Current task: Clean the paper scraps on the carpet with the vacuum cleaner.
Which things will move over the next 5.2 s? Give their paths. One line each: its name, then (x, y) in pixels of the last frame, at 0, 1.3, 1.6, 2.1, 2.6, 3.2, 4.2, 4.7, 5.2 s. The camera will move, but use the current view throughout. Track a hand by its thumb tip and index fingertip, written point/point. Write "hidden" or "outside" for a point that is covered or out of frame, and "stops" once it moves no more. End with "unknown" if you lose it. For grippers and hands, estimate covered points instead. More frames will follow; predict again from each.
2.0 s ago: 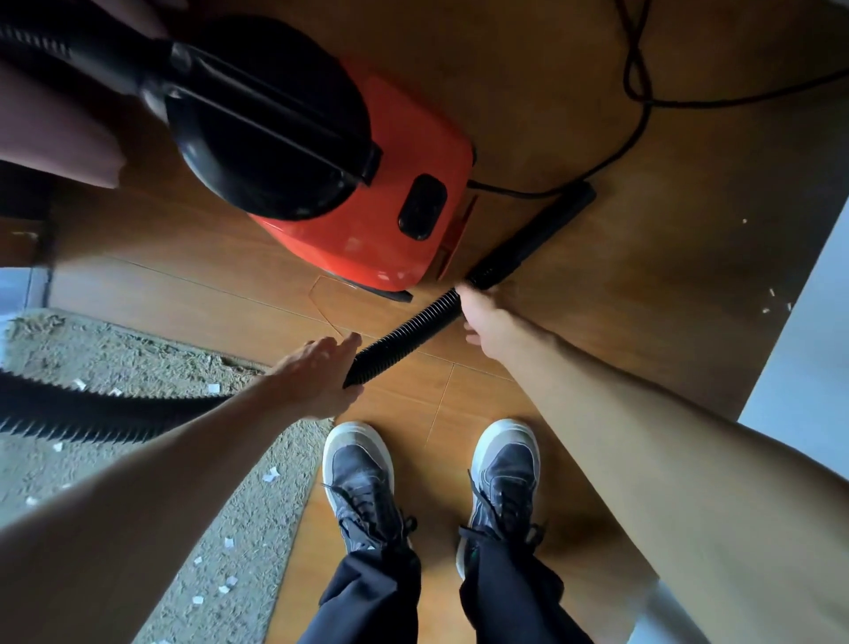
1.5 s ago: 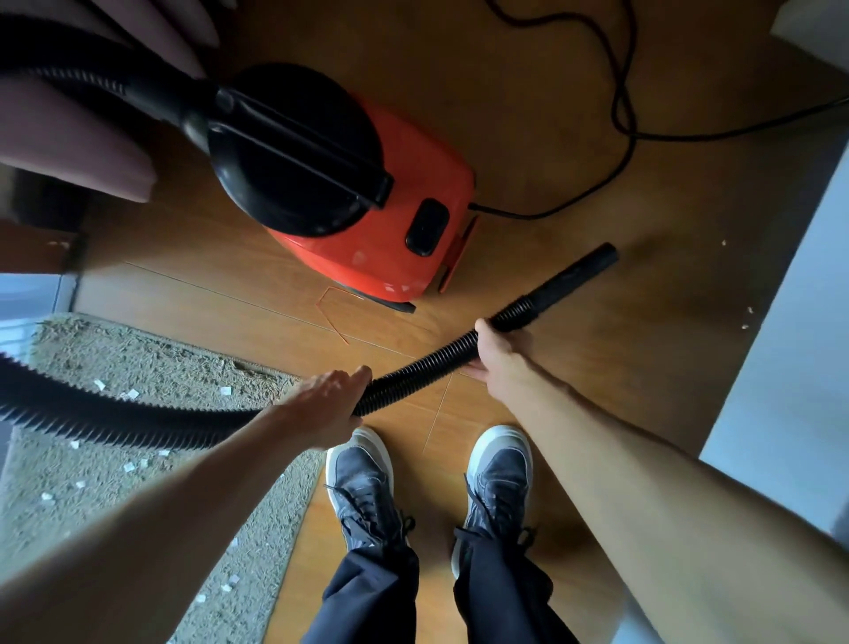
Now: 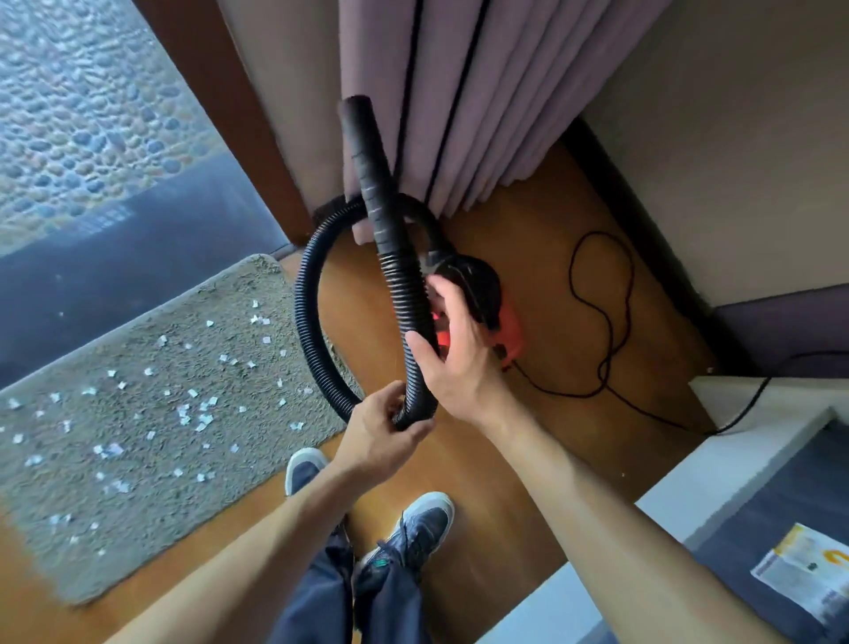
black ribbed vacuum hose: (418, 359) (314, 391) (327, 421) (340, 440) (348, 424) (371, 421) (352, 449) (349, 459) (345, 453)
left hand: (435, 422)/(427, 404) (344, 407)/(291, 370) (346, 428)/(312, 400) (353, 442)/(327, 419) (364, 425)/(340, 405) (382, 421)/(360, 398) (369, 453)/(344, 427) (360, 462)/(339, 438) (351, 452)/(332, 430)
right hand: (410, 332)/(425, 281) (279, 368)/(265, 362) (290, 396)/(283, 389) (303, 419)/(295, 408) (459, 377)/(477, 374) (465, 359)/(504, 359) (320, 428)/(310, 409) (321, 437)/(319, 422) (318, 430)/(315, 413)

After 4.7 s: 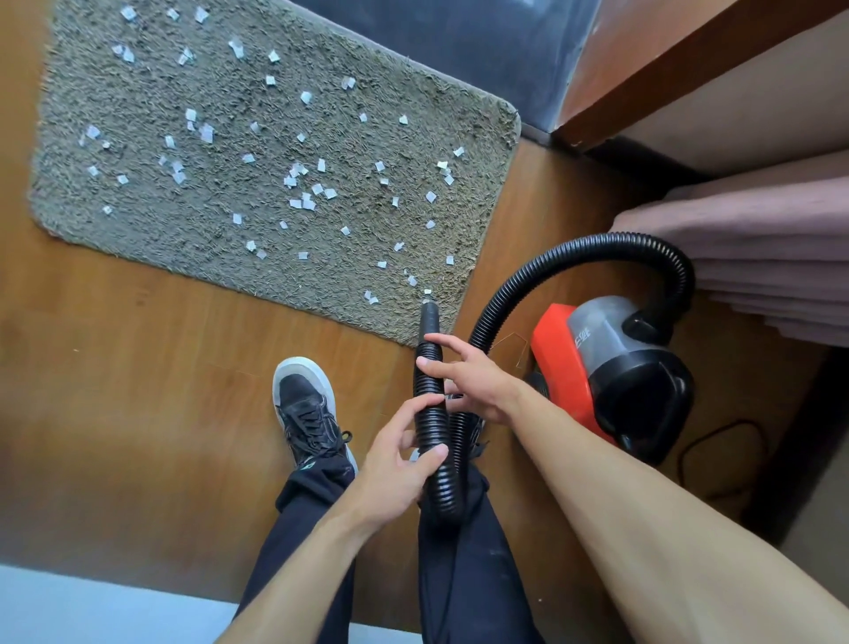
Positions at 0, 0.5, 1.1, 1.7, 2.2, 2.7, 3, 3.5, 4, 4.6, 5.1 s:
black ribbed vacuum hose: (432, 425) (429, 409) (406, 395) (370, 411) (375, 411) (369, 397) (375, 388) (387, 381) (377, 377) (390, 363) (394, 400)
left hand: (445, 446)/(448, 399) (442, 423)/(445, 380) (415, 410)/(416, 364) (378, 428)/(374, 381) (382, 425)/(380, 378) (376, 410)/(373, 364) (384, 402)/(384, 355) (392, 392)/(399, 350) (383, 388)/(388, 346) (397, 371)/(403, 330) (404, 411)/(408, 367)
right hand: (416, 364)/(419, 339) (415, 348)/(420, 324) (391, 336)/(396, 307) (351, 359)/(350, 330) (361, 354)/(364, 326) (350, 342)/(351, 314) (362, 332)/(366, 301) (378, 325)/(384, 298) (365, 319)/(370, 291) (382, 305)/(388, 276) (385, 341)/(390, 313)

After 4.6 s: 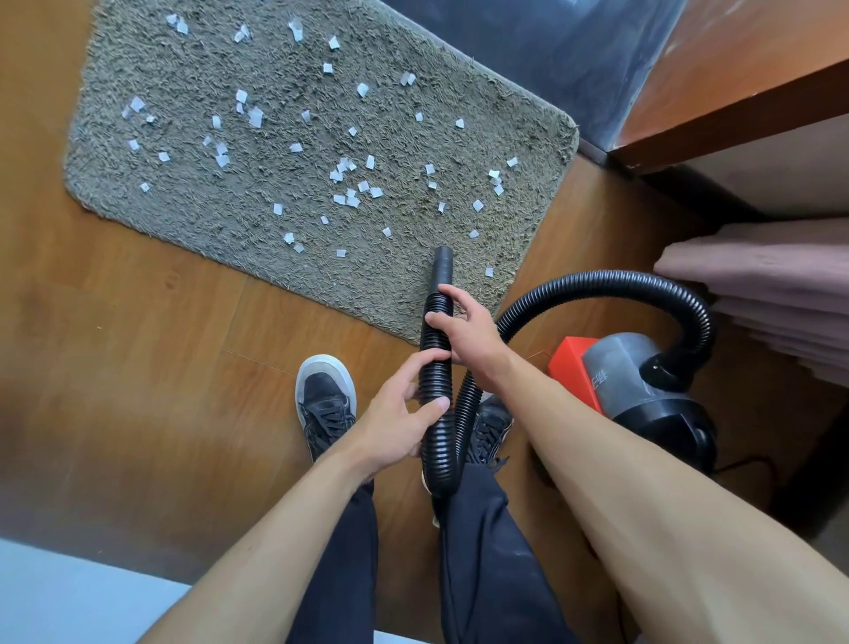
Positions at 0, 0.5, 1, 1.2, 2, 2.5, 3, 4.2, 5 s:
black ribbed vacuum hose: (435, 381) (435, 419) (482, 398) (495, 399) (493, 411) (455, 408) (459, 358) (407, 271) (456, 306)
left hand: (447, 394)/(457, 352) (450, 436)/(458, 391) (500, 412)/(509, 372) (515, 413)/(525, 372) (512, 434)/(527, 382) (473, 429)/(485, 377) (474, 377)/(490, 327) (412, 281)/(430, 228) (465, 316)/(489, 270)
right hand: (428, 318)/(435, 288) (427, 356)/(432, 325) (472, 337)/(480, 311) (487, 336)/(493, 312) (483, 350)/(486, 325) (453, 346)/(460, 323) (456, 294)/(462, 266) (412, 206)/(419, 179) (464, 245)/(473, 220)

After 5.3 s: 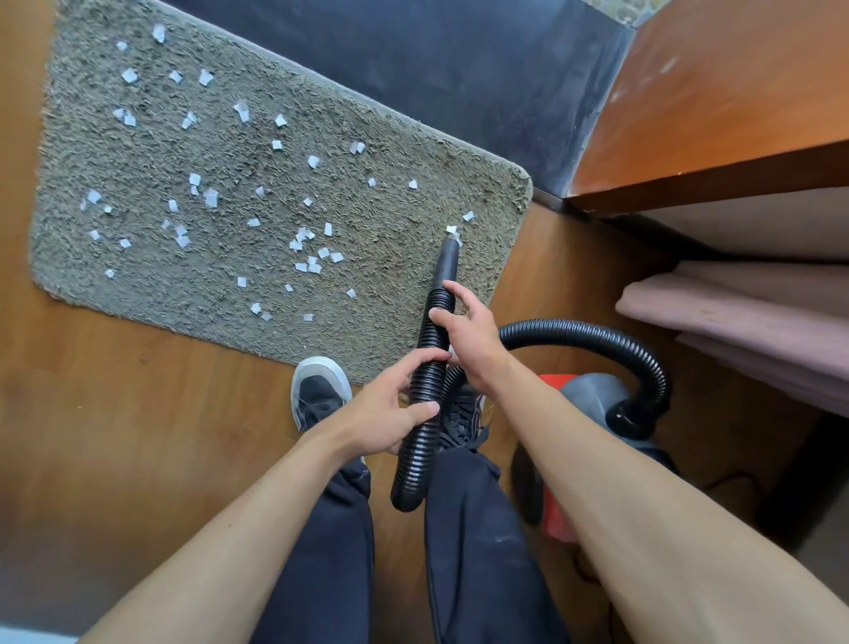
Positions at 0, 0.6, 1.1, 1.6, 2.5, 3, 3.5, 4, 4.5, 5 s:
black ribbed vacuum hose: (427, 382) (444, 373) (438, 374) (463, 352) (338, 436) (300, 419) (292, 410) (312, 400) (275, 414) (282, 410)
left hand: (437, 403)/(457, 356) (453, 390)/(476, 345) (450, 389)/(471, 342) (478, 365)/(501, 317) (342, 460)/(344, 405) (303, 441)/(297, 385) (295, 429)/(287, 374) (313, 421)/(313, 366) (278, 435)/(267, 380) (286, 430)/(274, 374)
right hand: (432, 313)/(439, 282) (451, 306)/(456, 275) (441, 303)/(446, 272) (467, 282)/(470, 249) (326, 367)/(331, 334) (286, 353)/(289, 319) (268, 345)/(272, 307) (305, 336)/(309, 301) (243, 352)/(253, 314) (263, 348)/(266, 311)

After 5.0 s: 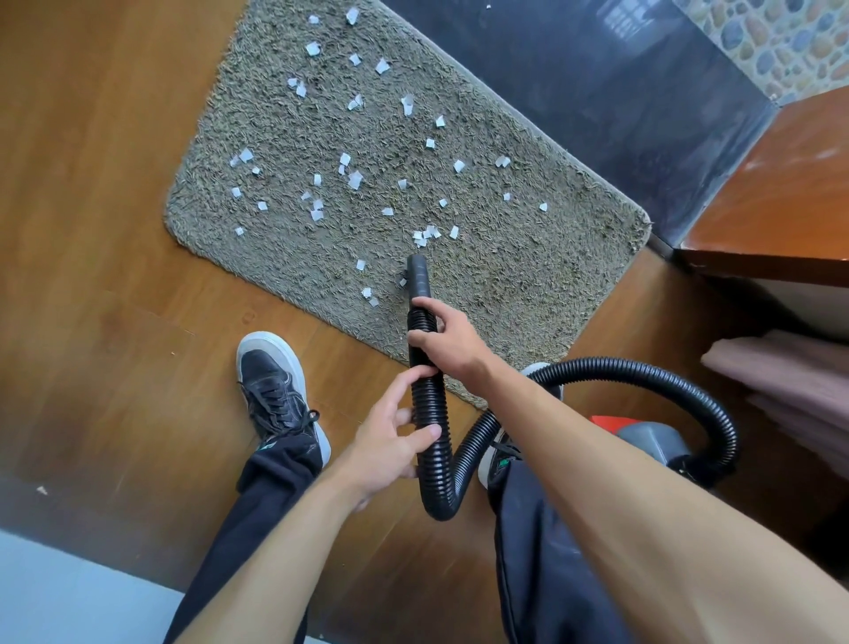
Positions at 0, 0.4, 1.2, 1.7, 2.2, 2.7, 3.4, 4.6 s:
black ribbed vacuum hose: (428, 402) (435, 376) (424, 369) (449, 373) (410, 415) (399, 407) (392, 425) (389, 445)
left hand: (442, 424)/(445, 370) (447, 399)/(453, 342) (432, 390)/(438, 334) (456, 395)/(467, 342) (420, 436)/(424, 382) (405, 429)/(410, 376) (398, 450)/(403, 395) (396, 471)/(397, 415)
right hand: (409, 339)/(408, 303) (420, 311)/(423, 276) (405, 304)/(407, 270) (444, 312)/(445, 278) (391, 349)/(393, 315) (388, 341)/(389, 306) (376, 358)/(381, 322) (375, 380)/(372, 347)

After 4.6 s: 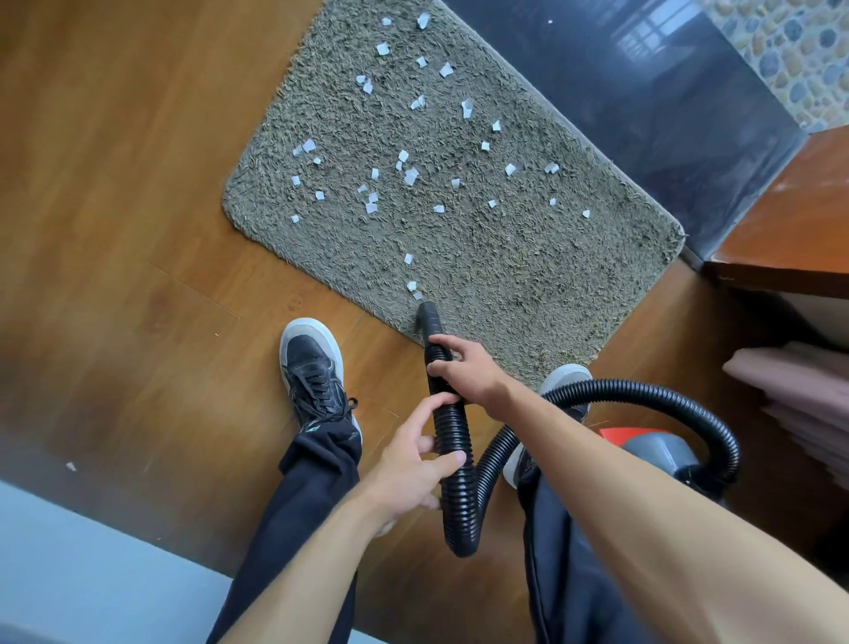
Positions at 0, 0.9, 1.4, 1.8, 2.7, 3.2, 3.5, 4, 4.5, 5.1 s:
black ribbed vacuum hose: (451, 429) (426, 397) (435, 353) (441, 321) (487, 322) (512, 305) (513, 295) (543, 290) (546, 299) (561, 334)
left hand: (465, 452)/(467, 398) (437, 415)/(436, 364) (446, 373)/(448, 316) (450, 341)/(455, 287) (499, 341)/(511, 293) (524, 323)/(539, 278) (528, 313)/(542, 268) (556, 305)/(579, 261) (562, 315)/(585, 270) (574, 352)/(608, 303)
right hand: (433, 367)/(427, 337) (403, 336)/(400, 303) (419, 289)/(421, 255) (437, 259)/(438, 226) (491, 260)/(490, 232) (516, 240)/(512, 217) (508, 226)/(505, 203) (551, 221)/(547, 198) (553, 233)/(551, 209) (570, 273)/(573, 244)

